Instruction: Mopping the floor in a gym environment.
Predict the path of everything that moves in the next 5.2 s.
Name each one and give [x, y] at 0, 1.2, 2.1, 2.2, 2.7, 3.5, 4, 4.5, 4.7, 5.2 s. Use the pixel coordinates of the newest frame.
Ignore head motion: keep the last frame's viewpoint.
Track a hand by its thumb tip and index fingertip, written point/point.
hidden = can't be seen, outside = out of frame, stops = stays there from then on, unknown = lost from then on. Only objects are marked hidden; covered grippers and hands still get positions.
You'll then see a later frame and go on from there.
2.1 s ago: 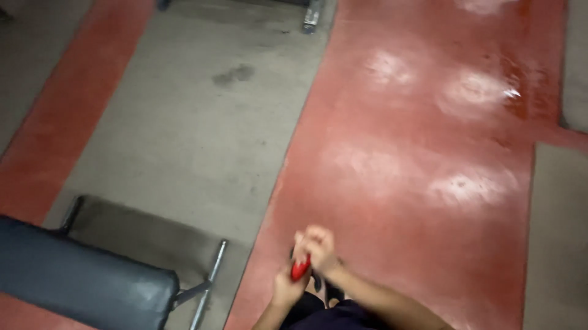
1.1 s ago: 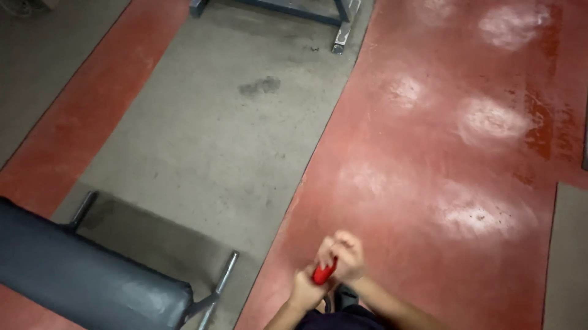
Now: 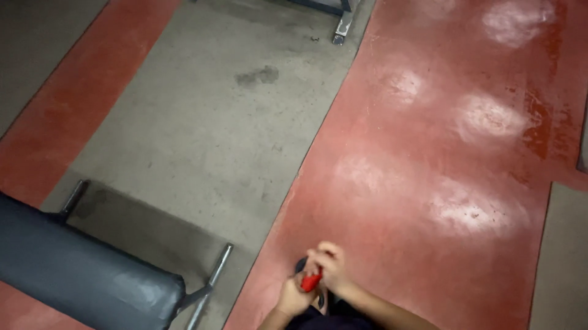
string mop with red and grey handle: [311, 281] [385, 190] [396, 115] [373, 132] outside [437, 40] outside [424, 56] outside outside
left hand: [319, 287]/[310, 281] [393, 195]/[375, 191] [403, 129]/[389, 127] [377, 145]/[366, 145] [467, 8]/[445, 13] [435, 59]/[424, 59] outside [419, 76]/[413, 75] outside outside
right hand: [314, 251]/[323, 262] [397, 159]/[404, 168] [407, 76]/[413, 84] [380, 96]/[388, 103] outside outside/[462, 4] outside [432, 23]/[443, 26] outside outside

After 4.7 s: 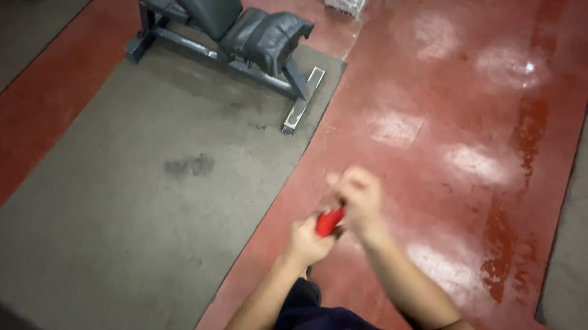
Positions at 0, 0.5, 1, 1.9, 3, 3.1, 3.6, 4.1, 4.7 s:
string mop with red and grey handle: [328, 222] [322, 180] [327, 166] [368, 194] outside outside outside outside outside
left hand: [342, 228]/[327, 216] [333, 190]/[321, 180] [339, 174]/[329, 172] [377, 198]/[364, 200] [396, 301]/[380, 295] [397, 304]/[386, 300] [568, 317]/[537, 311] outside outside
right hand: [337, 185]/[347, 194] [331, 143]/[339, 152] [334, 118]/[344, 130] [372, 167]/[380, 174] [417, 284]/[433, 296] [426, 295]/[443, 307] outside outside outside

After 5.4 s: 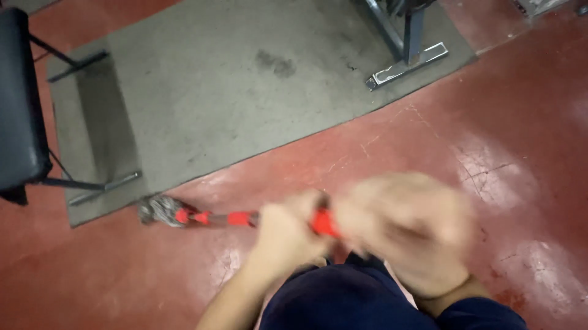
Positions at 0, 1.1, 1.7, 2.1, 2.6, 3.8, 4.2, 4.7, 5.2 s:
string mop with red and grey handle: [244, 219] [413, 117] [276, 157] [268, 101] [277, 170] [293, 179] [342, 190] [338, 218] outside
left hand: [336, 225]/[324, 207] [453, 133]/[448, 114] [324, 158]/[317, 155] [330, 108]/[321, 91] [320, 160]/[316, 156] [340, 171]/[324, 164] [408, 166]/[389, 163] [374, 198]/[364, 196] outside
right hand: [358, 218]/[378, 236] outside/[576, 77] [344, 141]/[360, 143] [377, 12]/[388, 27] [333, 141]/[343, 137] [359, 170]/[371, 164] [447, 166]/[461, 157] [402, 211]/[416, 201] outside

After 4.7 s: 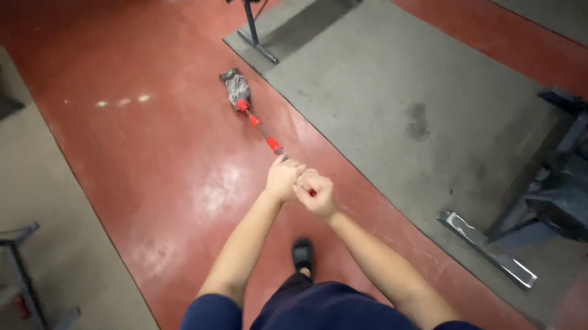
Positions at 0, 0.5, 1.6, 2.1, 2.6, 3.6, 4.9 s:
string mop with red and grey handle: [274, 145] [362, 299] [247, 140] [226, 133] [220, 103] [183, 41] outside
left hand: [305, 185]/[304, 174] outside [298, 189]/[295, 171] [279, 175]/[272, 163] [274, 138]/[268, 127] [227, 67]/[222, 68] [145, 11]/[135, 0]
right hand: [296, 185]/[308, 193] outside [273, 184]/[291, 193] [261, 178]/[274, 182] [253, 130]/[269, 134] [201, 48]/[214, 49] outside

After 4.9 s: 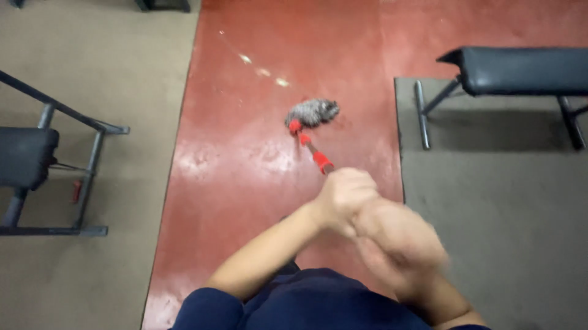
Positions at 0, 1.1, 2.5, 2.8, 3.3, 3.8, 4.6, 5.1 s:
string mop with red and grey handle: [322, 160] [265, 173] [211, 37] [222, 26] [235, 57] [231, 180] [266, 133] [260, 52]
left hand: [371, 226]/[372, 205] [302, 195]/[302, 191] [258, 116]/[262, 86] [270, 77]/[267, 63] [263, 101]/[262, 88] [278, 244]/[281, 225] [296, 167]/[300, 164] [305, 105]/[303, 99]
right hand: [364, 239]/[364, 236] [263, 236]/[275, 239] [212, 86]/[219, 89] [232, 48]/[237, 54] [231, 91]/[240, 102] [220, 277]/[226, 268] [245, 200]/[254, 206] [256, 82]/[271, 82]

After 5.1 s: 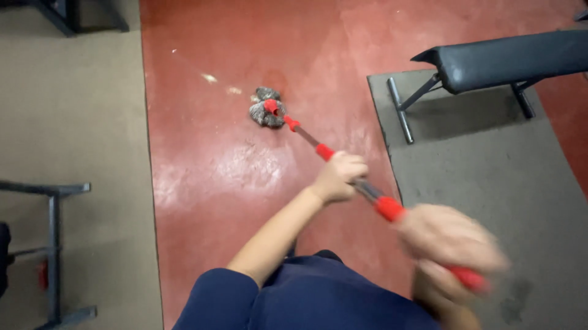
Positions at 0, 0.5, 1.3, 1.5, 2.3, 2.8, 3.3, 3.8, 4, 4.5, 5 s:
string mop with red and grey handle: [325, 152] [332, 106] [306, 8] outside outside outside outside outside outside outside outside
left hand: [361, 183]/[360, 178] [344, 146]/[342, 141] [331, 42]/[322, 46] [312, 8]/[303, 12] outside outside outside outside outside outside outside
right hand: [415, 262]/[426, 253] [384, 182]/[394, 178] [331, 50]/[335, 44] [307, 6]/[309, 0] outside outside outside outside outside outside outside

